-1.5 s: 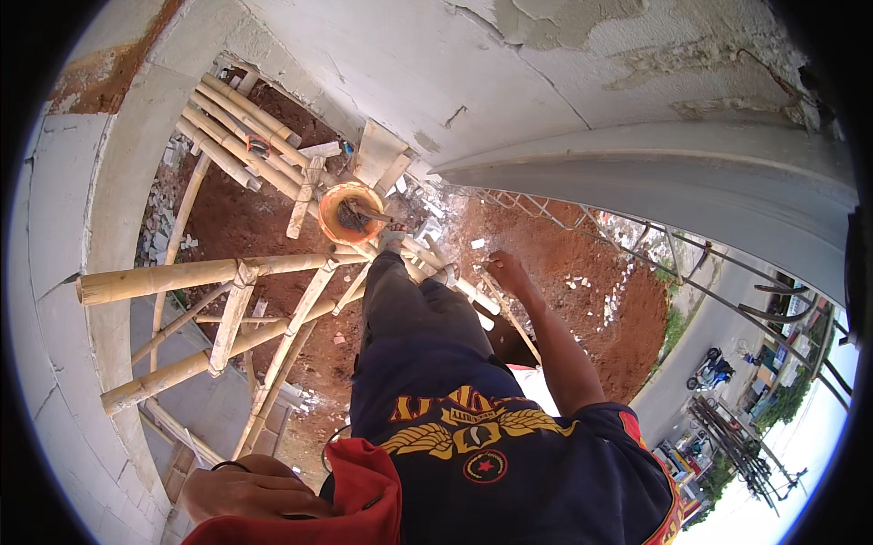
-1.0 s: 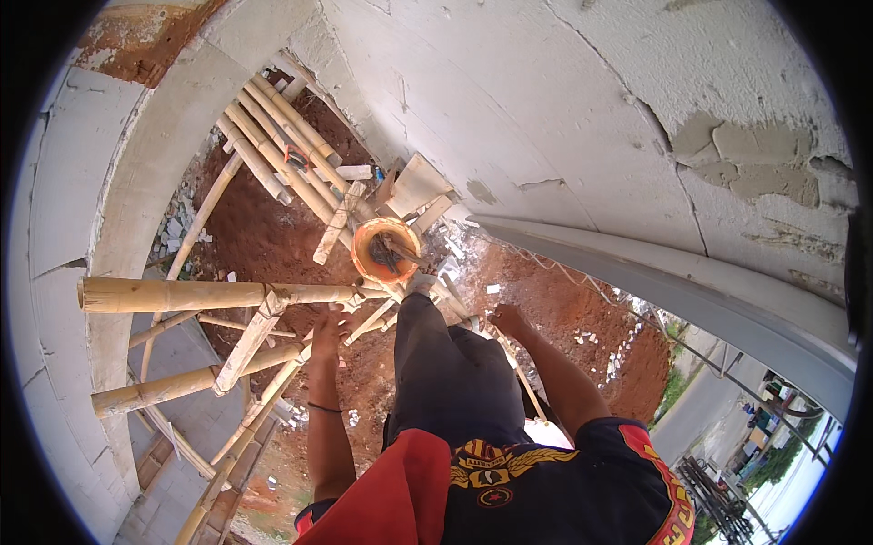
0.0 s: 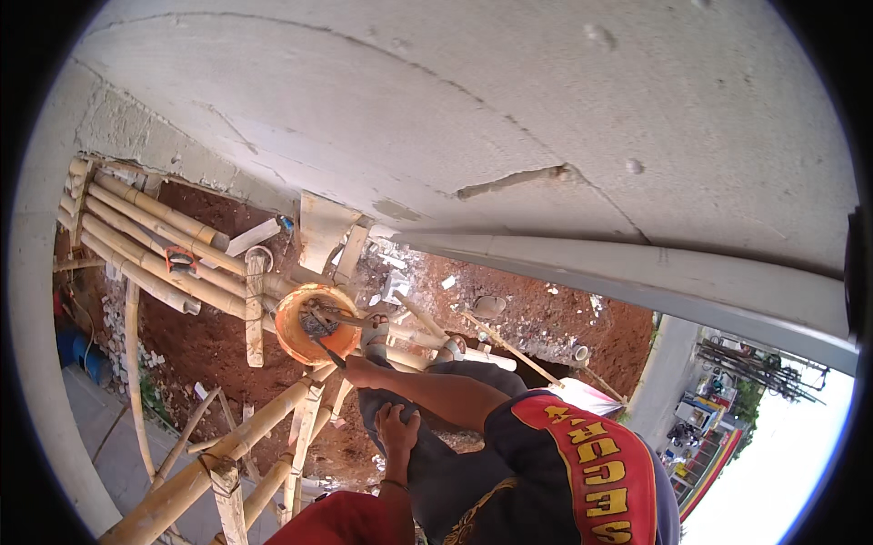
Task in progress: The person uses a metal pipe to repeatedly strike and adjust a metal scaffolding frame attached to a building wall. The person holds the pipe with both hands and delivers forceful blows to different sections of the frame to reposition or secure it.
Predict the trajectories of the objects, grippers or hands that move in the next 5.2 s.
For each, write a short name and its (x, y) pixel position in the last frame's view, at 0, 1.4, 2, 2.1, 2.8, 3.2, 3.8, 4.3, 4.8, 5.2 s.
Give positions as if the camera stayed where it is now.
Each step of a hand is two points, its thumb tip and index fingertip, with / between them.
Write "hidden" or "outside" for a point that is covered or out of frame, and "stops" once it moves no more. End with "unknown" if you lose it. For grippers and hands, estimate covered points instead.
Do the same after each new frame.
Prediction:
thin tie wire: hidden hidden hidden hidden hidden (691, 425) (805, 376) (826, 307) (816, 326) (818, 314)
right hand: (344, 373)/(351, 370) (769, 288)/(762, 283) (715, 314)/(717, 303) (724, 310)/(732, 299) (750, 335)/(742, 332) (775, 307)/(771, 297) (828, 375)/(832, 370) (826, 341)/(826, 330) (809, 369)/(813, 357) (814, 350)/(816, 338)

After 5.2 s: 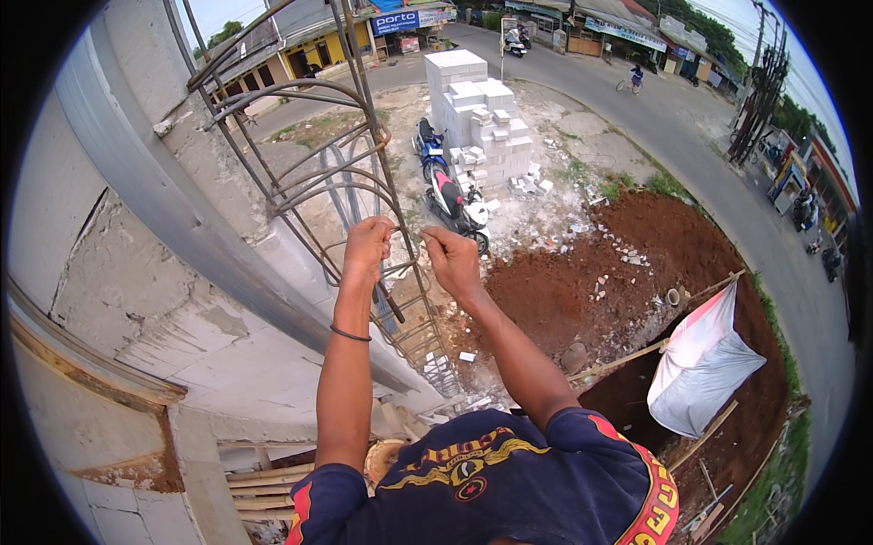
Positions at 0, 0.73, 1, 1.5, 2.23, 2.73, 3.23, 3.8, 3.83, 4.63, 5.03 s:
long-handled metal pincers: (390, 301) (390, 301) (390, 301) (390, 301) (390, 301) (390, 301) (390, 301) (390, 301) (390, 301) (373, 279) (367, 270)
thin tie wire: (408, 230) (401, 216) (402, 215) (393, 212) (400, 215) (402, 226) (403, 230) (406, 229) (406, 229) hidden hidden
left hand: (386, 219)/(392, 228) (386, 196)/(397, 206) (383, 189)/(392, 198) (376, 178)/(377, 178) (381, 199)/(379, 205) (395, 221)/(397, 243) (402, 222)/(398, 238) (408, 227)/(416, 238) (408, 228)/(415, 239) (396, 248)/(384, 262) (358, 287)/(343, 279)
right hand: (429, 236)/(426, 231) (412, 227)/(410, 222) (409, 227)/(408, 222) (408, 229)/(407, 225) (417, 218)/(409, 225) (411, 221)/(406, 226) (406, 232)/(408, 238) (412, 227)/(416, 240) (412, 229)/(419, 239) (392, 297)/(398, 289) (377, 291)/(379, 287)

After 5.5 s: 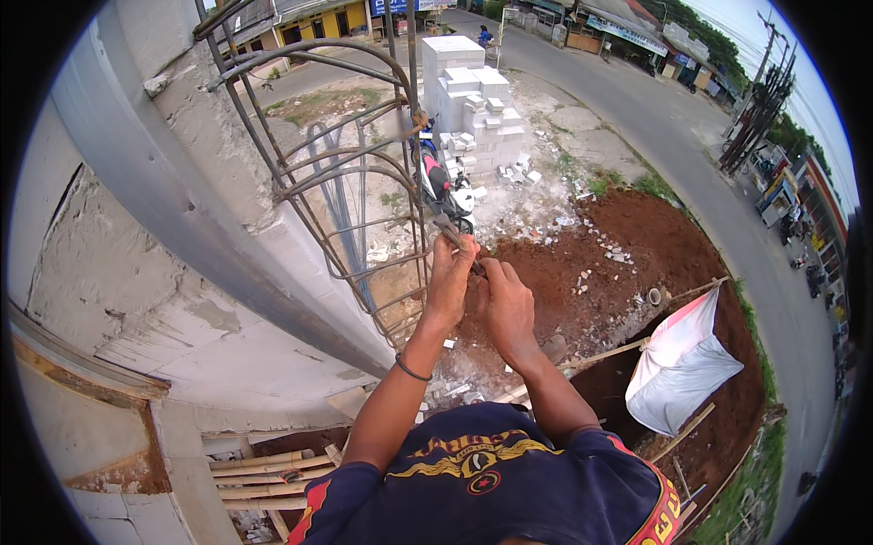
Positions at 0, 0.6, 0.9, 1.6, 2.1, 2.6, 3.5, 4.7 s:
long-handled metal pincers: (458, 243) (475, 238) (477, 239) (492, 242) (466, 257) (462, 252) (475, 263) (367, 284)
left hand: (461, 239)/(460, 227) (464, 222)/(456, 210) (458, 216)/(462, 206) (458, 199)/(471, 214) (456, 233)/(472, 237) (443, 211)/(467, 219) (444, 221)/(479, 221) (400, 410)/(392, 410)
right hand: (484, 284)/(484, 264) (489, 253)/(491, 247) (485, 248)/(484, 233) (524, 255)/(528, 223) (493, 280)/(487, 288) (499, 287)/(525, 257) (539, 256)/(512, 289) (412, 287)/(411, 290)

